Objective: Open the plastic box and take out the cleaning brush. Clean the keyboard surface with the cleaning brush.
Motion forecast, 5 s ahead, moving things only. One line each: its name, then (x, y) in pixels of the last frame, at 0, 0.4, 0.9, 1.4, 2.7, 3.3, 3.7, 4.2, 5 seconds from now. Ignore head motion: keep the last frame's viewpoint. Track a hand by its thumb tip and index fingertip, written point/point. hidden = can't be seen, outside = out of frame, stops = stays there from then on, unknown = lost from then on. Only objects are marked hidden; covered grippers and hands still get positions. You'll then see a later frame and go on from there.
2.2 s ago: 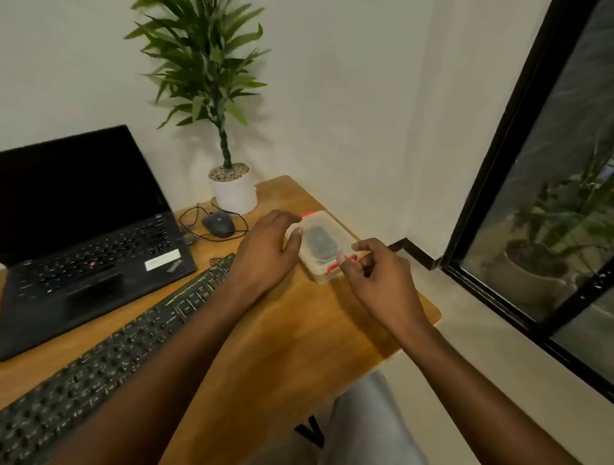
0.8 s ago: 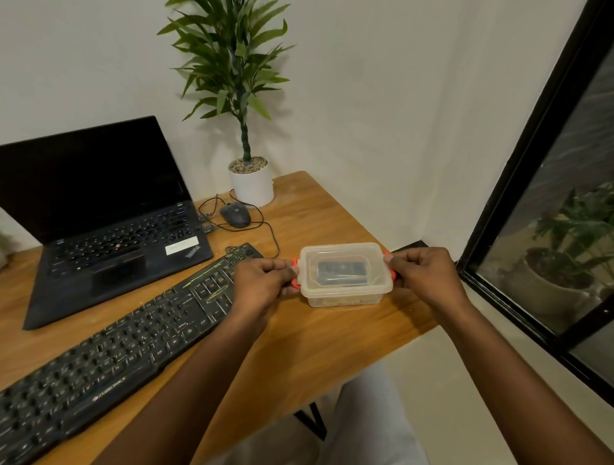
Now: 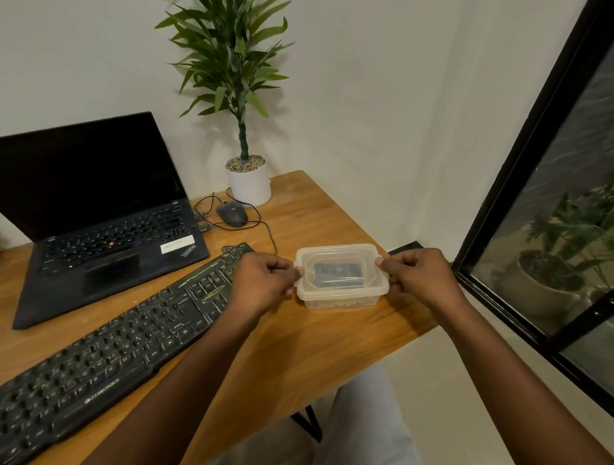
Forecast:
clear plastic lid: (341, 269) (339, 250) (327, 225) (327, 235) (310, 236) stops
black cleaning brush: (339, 275) (338, 283) (338, 283) (338, 283) (292, 268) (220, 282) (180, 303) (90, 332) outside
left hand: (299, 270)/(295, 270) (299, 246)/(292, 243) (296, 224)/(292, 225) (296, 237)/(293, 236) (265, 277)/(272, 269) (175, 309)/(180, 294) (130, 323)/(144, 316) outside (7, 462)/outside
right hand: (379, 258)/(383, 269) (377, 237)/(385, 249) (356, 217)/(364, 225) (355, 226)/(362, 232) (296, 287)/(275, 241) (198, 302)/(198, 284) (133, 347)/(159, 296) (43, 378)/(59, 338) outside

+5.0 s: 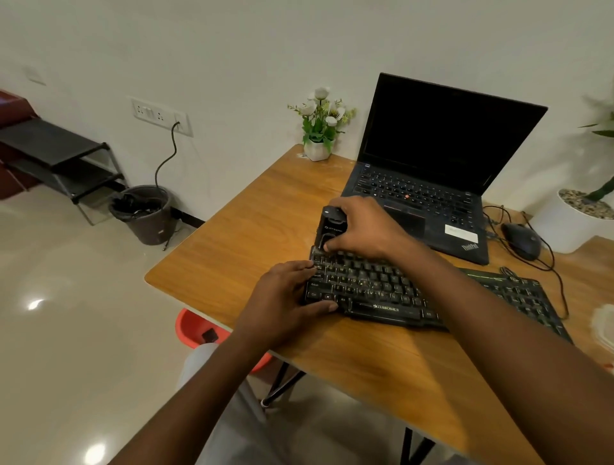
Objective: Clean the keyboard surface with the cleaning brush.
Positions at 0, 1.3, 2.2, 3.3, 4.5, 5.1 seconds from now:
black cleaning brush: (331, 230) (337, 232) (346, 240) (333, 240) (329, 251) (342, 258)
left hand: (335, 304)/(318, 264) (335, 304)/(314, 262) (336, 306)/(315, 264) (337, 307)/(305, 266) stops
right hand: (326, 250)/(328, 227) (336, 255)/(334, 231) (343, 261)/(343, 236) (330, 260)/(331, 235) (330, 272)/(328, 247) (341, 279)/(337, 252)

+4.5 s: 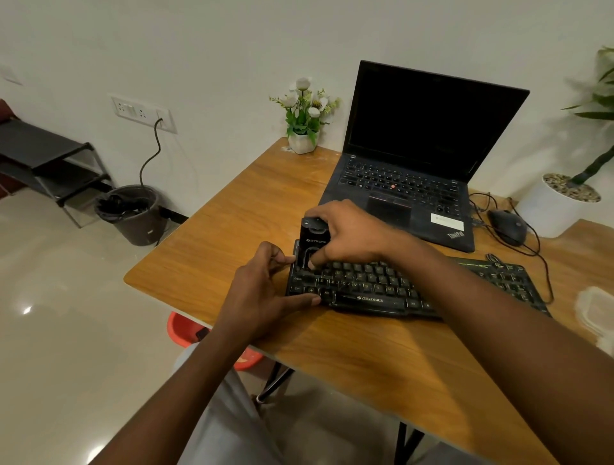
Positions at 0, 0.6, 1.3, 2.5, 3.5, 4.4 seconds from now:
black cleaning brush: (312, 244) (325, 251) (324, 248) (301, 268) (322, 267) (338, 267)
right hand: (312, 266)/(310, 240) (324, 272)/(319, 245) (320, 270)/(316, 242) (301, 289)/(299, 263) (319, 289)/(315, 260) (334, 290)/(331, 262)

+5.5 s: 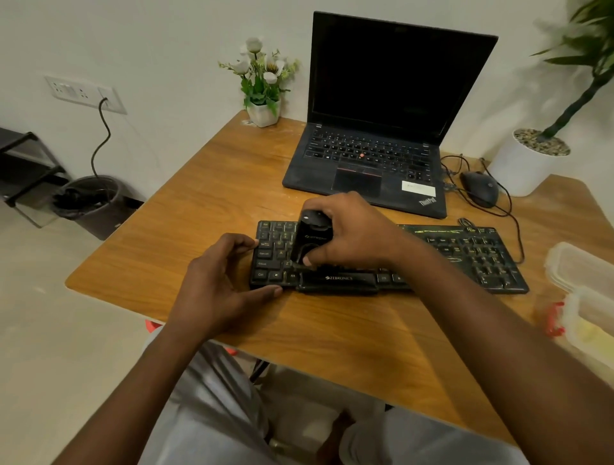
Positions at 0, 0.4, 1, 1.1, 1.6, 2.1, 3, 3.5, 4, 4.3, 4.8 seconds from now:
black cleaning brush: (312, 239) (343, 221) (322, 219) (318, 220) (317, 218) (318, 218) (328, 224) (301, 217) (318, 204) (307, 201) (351, 197)
right hand: (307, 262)/(307, 233) (339, 245)/(340, 217) (318, 243)/(319, 215) (313, 246)/(315, 218) (313, 242)/(313, 214) (315, 242)/(313, 214) (326, 248)/(322, 222) (298, 241)/(298, 213) (316, 230)/(318, 203) (304, 227)/(306, 201) (347, 220)/(350, 195)

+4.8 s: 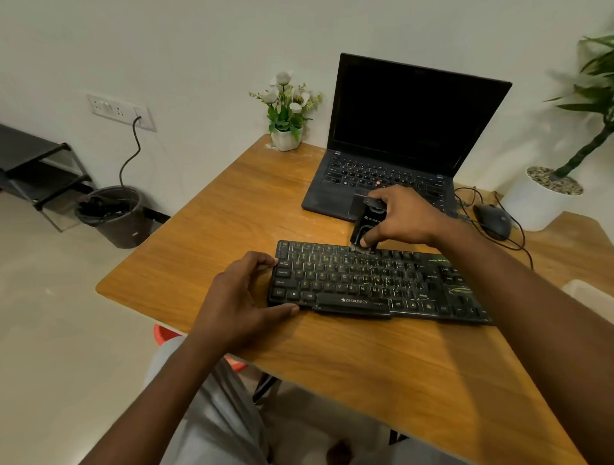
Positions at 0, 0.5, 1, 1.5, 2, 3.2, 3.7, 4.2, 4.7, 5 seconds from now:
black cleaning brush: (368, 223) (386, 221) (405, 223) (414, 233) (411, 237) (422, 241) (394, 231) (387, 228) (427, 236) (386, 247)
right hand: (364, 245)/(368, 221) (383, 243)/(383, 221) (398, 236)/(403, 214) (408, 242)/(415, 218) (398, 248)/(407, 233) (409, 259)/(415, 233) (383, 251)/(389, 225) (376, 247)/(385, 225) (413, 253)/(424, 232) (377, 268)/(382, 240)

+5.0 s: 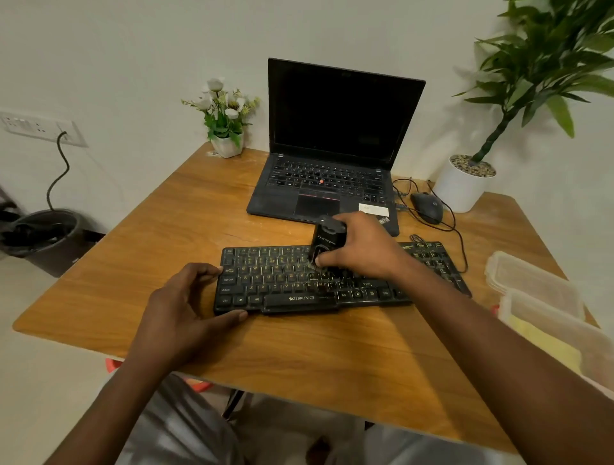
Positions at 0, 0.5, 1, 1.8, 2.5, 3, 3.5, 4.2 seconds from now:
black cleaning brush: (327, 242) (356, 243) (333, 252) (339, 251) (322, 253) (314, 255) (322, 253) (338, 255)
right hand: (320, 263)/(323, 235) (346, 261)/(352, 235) (324, 274)/(327, 246) (330, 273)/(334, 246) (314, 273)/(314, 242) (306, 275)/(308, 248) (313, 272)/(312, 245) (329, 275)/(331, 251)

